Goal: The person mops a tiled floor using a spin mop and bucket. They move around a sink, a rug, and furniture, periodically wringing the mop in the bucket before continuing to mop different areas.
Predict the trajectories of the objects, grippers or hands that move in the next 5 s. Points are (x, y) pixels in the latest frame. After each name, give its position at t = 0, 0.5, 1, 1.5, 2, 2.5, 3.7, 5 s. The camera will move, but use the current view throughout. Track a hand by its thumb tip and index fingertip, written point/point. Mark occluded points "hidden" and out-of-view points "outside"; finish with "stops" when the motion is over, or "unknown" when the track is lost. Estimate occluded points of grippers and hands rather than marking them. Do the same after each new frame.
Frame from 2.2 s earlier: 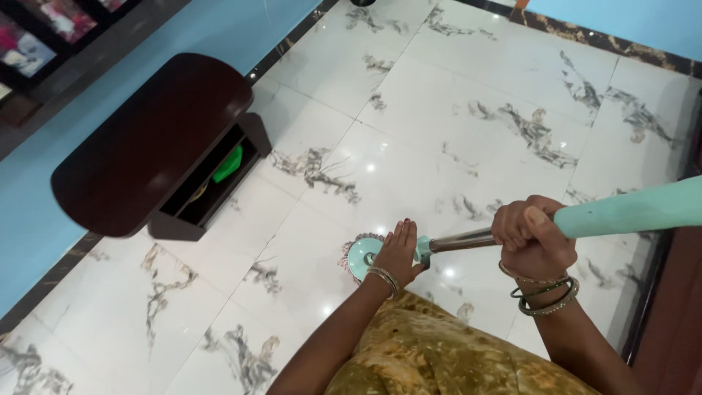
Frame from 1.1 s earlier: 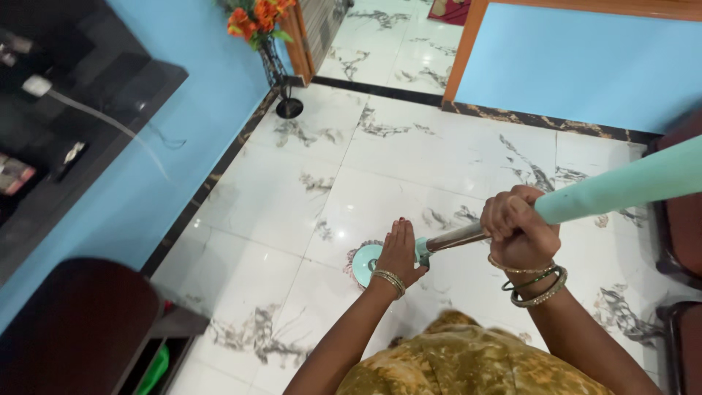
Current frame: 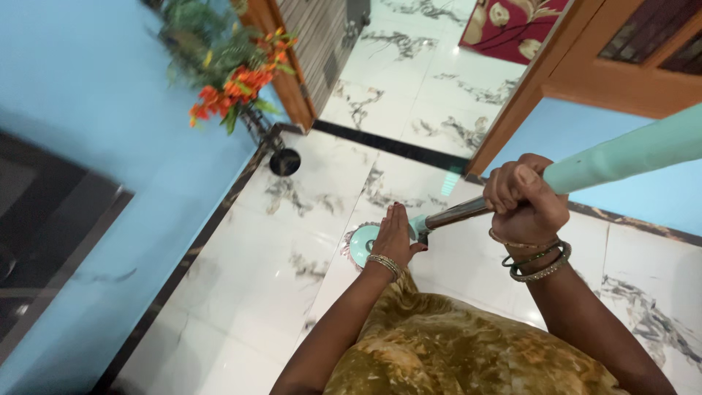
mint green spin mop: (454, 214) (451, 48) outside outside outside outside outside outside
left hand: (426, 249)/(399, 206) (432, 110)/(412, 79) (435, 24)/(419, 1) outside outside outside outside outside
right hand: (526, 171)/(525, 198) outside outside outside outside outside outside outside

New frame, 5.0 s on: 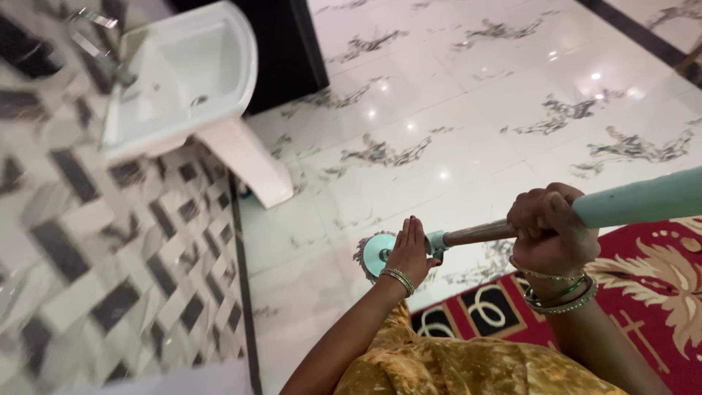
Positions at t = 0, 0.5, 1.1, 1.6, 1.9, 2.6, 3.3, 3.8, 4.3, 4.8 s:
mint green spin mop: (474, 234) (492, 88) outside outside outside outside outside outside outside outside
left hand: (440, 261)/(416, 219) (462, 137)/(450, 105) (532, 42)/(526, 17) outside outside outside outside outside outside outside
right hand: (554, 199)/(556, 229) (547, 11)/(545, 41) outside outside outside outside outside outside outside outside

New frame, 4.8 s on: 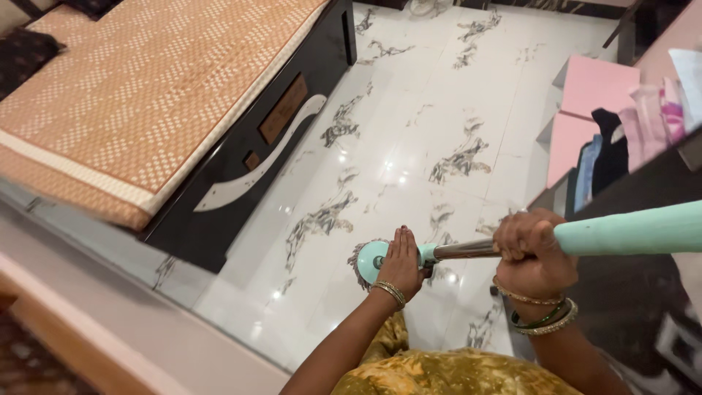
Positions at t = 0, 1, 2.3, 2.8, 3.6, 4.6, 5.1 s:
mint green spin mop: (463, 250) (427, 6) outside outside outside outside outside
left hand: (428, 271)/(407, 231) (412, 54)/(401, 35) outside outside outside outside outside
right hand: (550, 224)/(533, 248) outside outside outside outside outside outside

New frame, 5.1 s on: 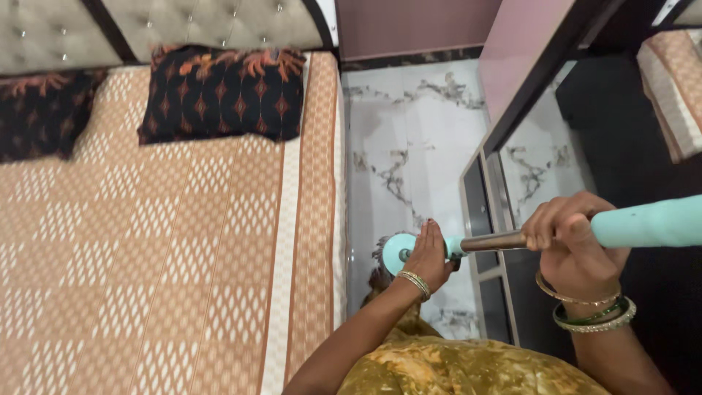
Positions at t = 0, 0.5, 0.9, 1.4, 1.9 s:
mint green spin mop: (491, 241) (462, 100) (448, 41) (444, 12) outside
left hand: (452, 265)/(433, 224) (433, 152)/(423, 158) (425, 82)/(430, 103) (432, 54)/(437, 65) (411, 43)/(403, 51)
right hand: (578, 220)/(563, 242) (504, 4)/(500, 35) outside outside outside

